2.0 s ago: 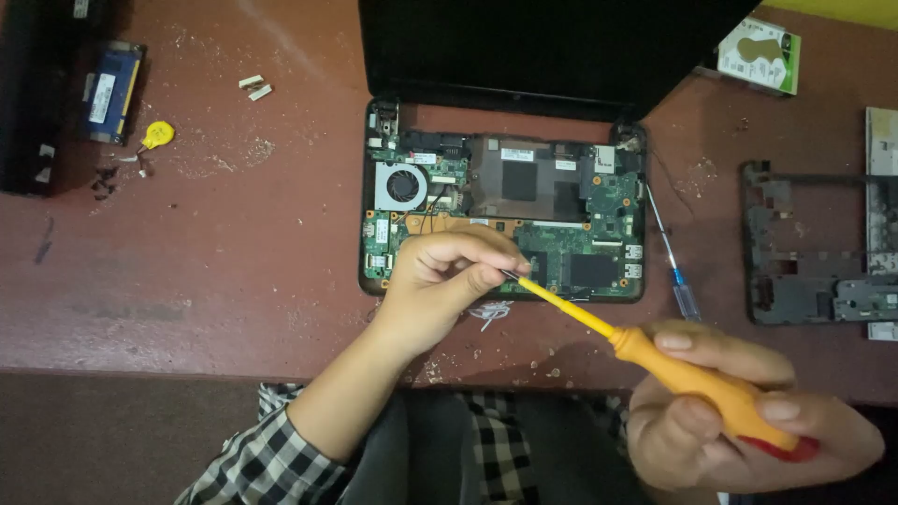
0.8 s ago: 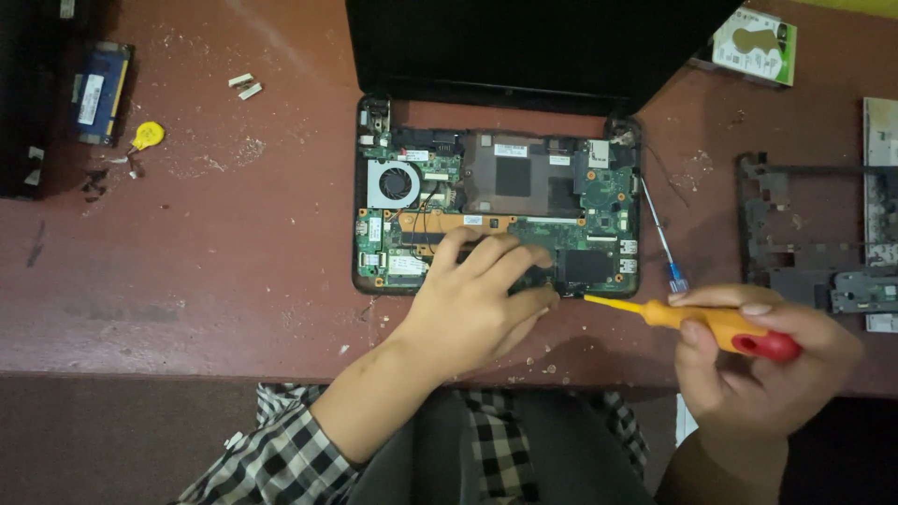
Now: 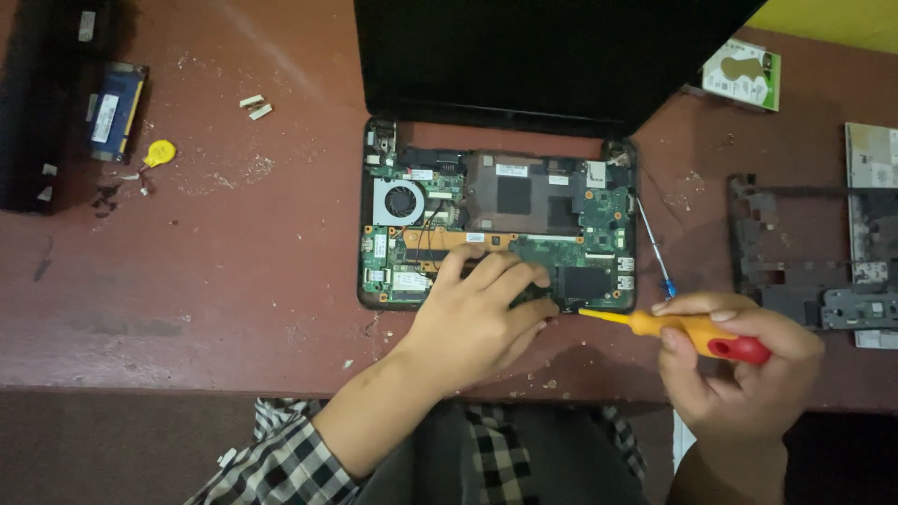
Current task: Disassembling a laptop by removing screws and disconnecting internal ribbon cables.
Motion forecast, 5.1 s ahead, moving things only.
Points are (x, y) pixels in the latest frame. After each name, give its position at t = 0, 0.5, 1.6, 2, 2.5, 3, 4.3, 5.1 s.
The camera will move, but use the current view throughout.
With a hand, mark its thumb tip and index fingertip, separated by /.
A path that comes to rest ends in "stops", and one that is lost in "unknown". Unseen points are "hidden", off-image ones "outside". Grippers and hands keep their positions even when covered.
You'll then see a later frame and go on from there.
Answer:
yellow-orange screwdriver with red cap: (671, 330) (667, 327) (646, 328) (632, 328) stops
right hand: (666, 330)/(727, 323) (665, 326)/(724, 321) (644, 328)/(668, 333) (631, 330)/(635, 327) (631, 324)/(649, 300) (660, 327)/(642, 306) (698, 336)/(642, 293) (647, 334)/(651, 329)

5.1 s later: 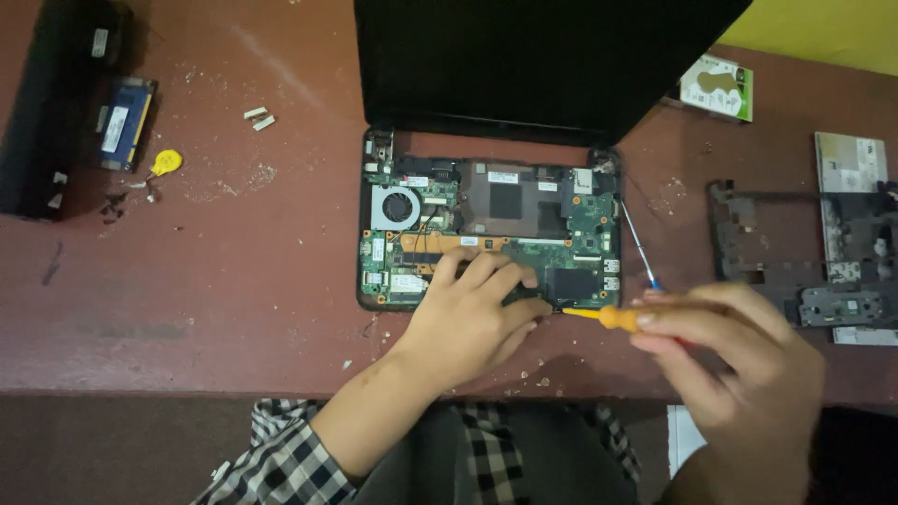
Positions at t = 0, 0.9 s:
right hand: (634, 325)/(637, 319) (598, 341)/(632, 330)

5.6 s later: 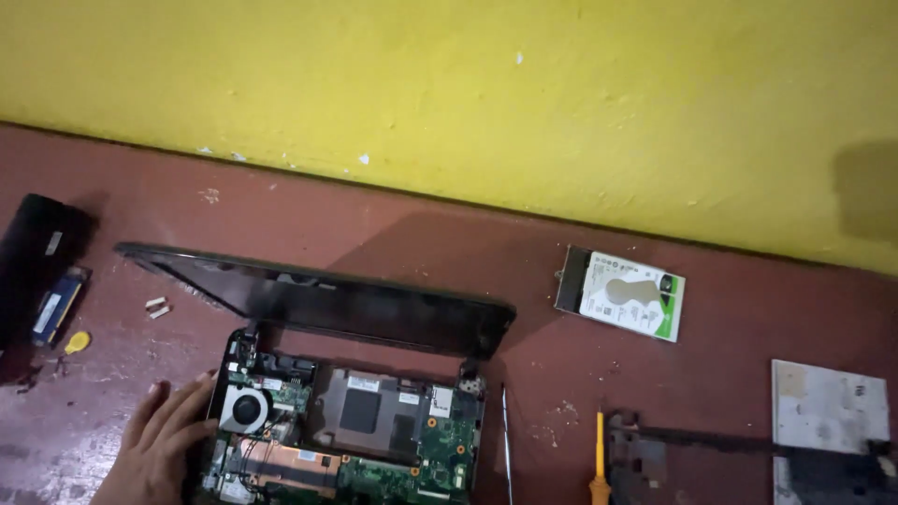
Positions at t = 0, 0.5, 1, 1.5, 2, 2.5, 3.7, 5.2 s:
yellow-orange screwdriver with red cap: (600, 480) (600, 480) (600, 480) (600, 480) (600, 480) outside (551, 494) (551, 494)
short white ribbon cable: (154, 302) (154, 302) (154, 302) (154, 302) (154, 302) (154, 302) hidden (242, 413)
short white ribbon cable: (160, 311) (160, 311) (160, 311) (160, 311) (160, 311) (160, 311) hidden (284, 409)
left hand: (195, 450)/(217, 424) outside/(220, 408) outside/(199, 428) outside/(186, 436) outside/(171, 454) outside/(160, 466) (95, 361)/(84, 322) (212, 445)/(201, 427)

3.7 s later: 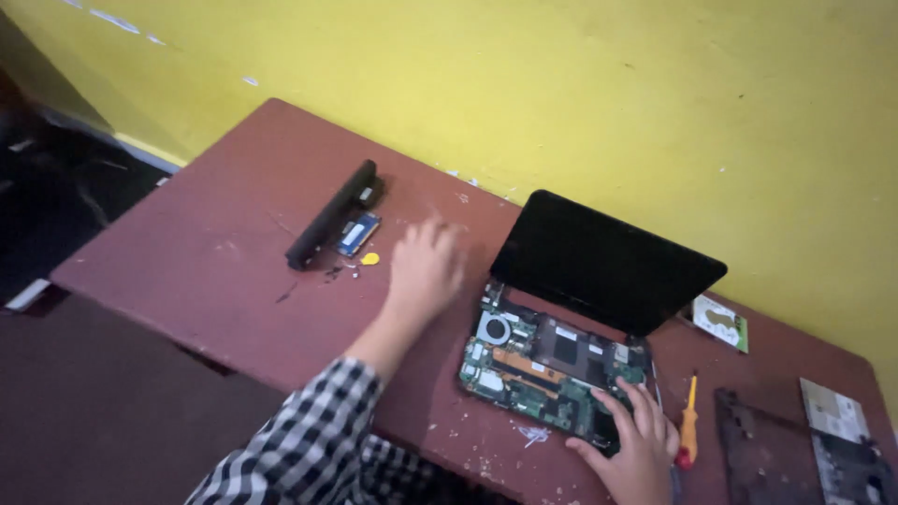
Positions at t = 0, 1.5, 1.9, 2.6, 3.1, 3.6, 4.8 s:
short white ribbon cable: hidden (551, 300) (538, 312) (532, 318) (519, 330) hidden hidden
left hand: (462, 253)/(461, 229) (551, 308)/(555, 293) (536, 309)/(548, 285) (501, 324)/(510, 324) (494, 327)/(493, 329) stops
right hand: (567, 437)/(595, 391) (555, 322)/(561, 307) (543, 319)/(545, 307) (540, 322)/(529, 319) (530, 336)/(521, 331) stops

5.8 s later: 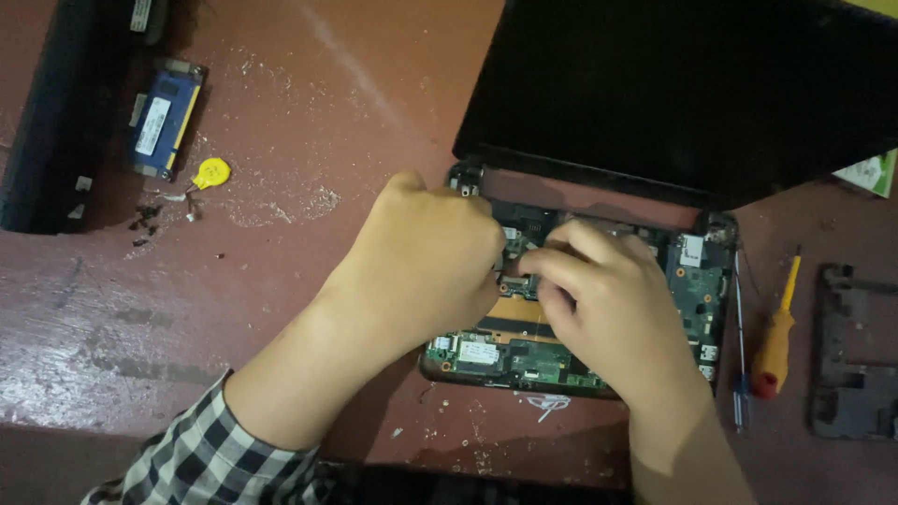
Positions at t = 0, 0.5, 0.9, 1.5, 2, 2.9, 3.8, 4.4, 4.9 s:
left hand: (466, 261)/(455, 274) (466, 272)/(455, 288) (463, 265)/(452, 282) (467, 272)/(464, 287) (471, 275)/(474, 289) (451, 271)/(473, 300) (459, 277)/(474, 303) (469, 279)/(471, 294) (458, 278)/(489, 274)
right hand: (552, 273)/(526, 266) (553, 277)/(530, 271) (556, 284)/(527, 280) (561, 281)/(529, 272) (557, 281)/(532, 270) (560, 282)/(530, 274) (556, 289)/(536, 276) stops

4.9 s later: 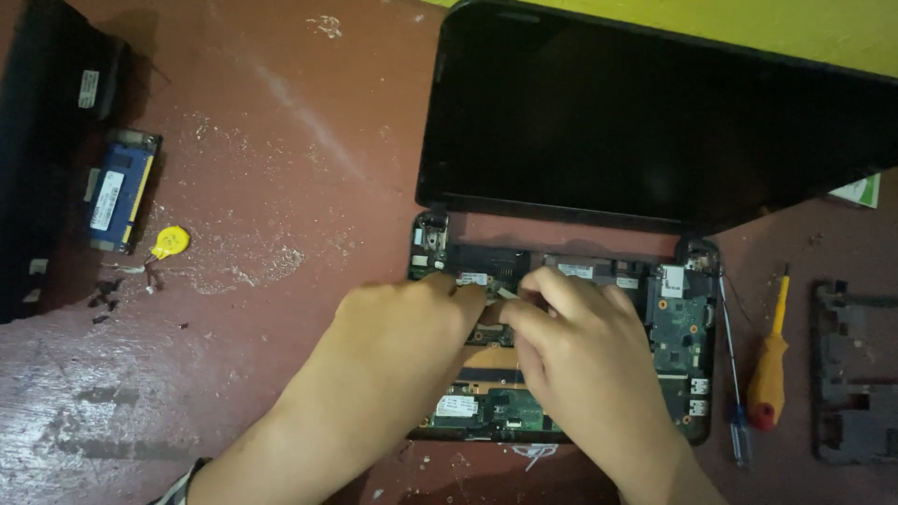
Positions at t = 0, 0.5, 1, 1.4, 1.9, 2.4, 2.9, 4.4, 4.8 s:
short white ribbon cable: (507, 295) (511, 296) (512, 291) (510, 317) (497, 332) (489, 346) (484, 371) (495, 332) (497, 329)
left hand: (427, 331)/(458, 324) (419, 321)/(454, 339) (452, 329)/(448, 341) (470, 394)/(474, 374) (472, 343)/(472, 325) (464, 354)/(467, 343) (470, 372)/(474, 360) (475, 337)/(467, 323) (481, 358)/(472, 337)
right hand: (529, 327)/(512, 325) (546, 331)/(515, 328) (529, 332)/(511, 320) (528, 327)/(494, 309) (500, 341)/(492, 327) (518, 353)/(504, 316) (486, 373)/(491, 359) (493, 344)/(508, 341) (501, 332)/(510, 323)

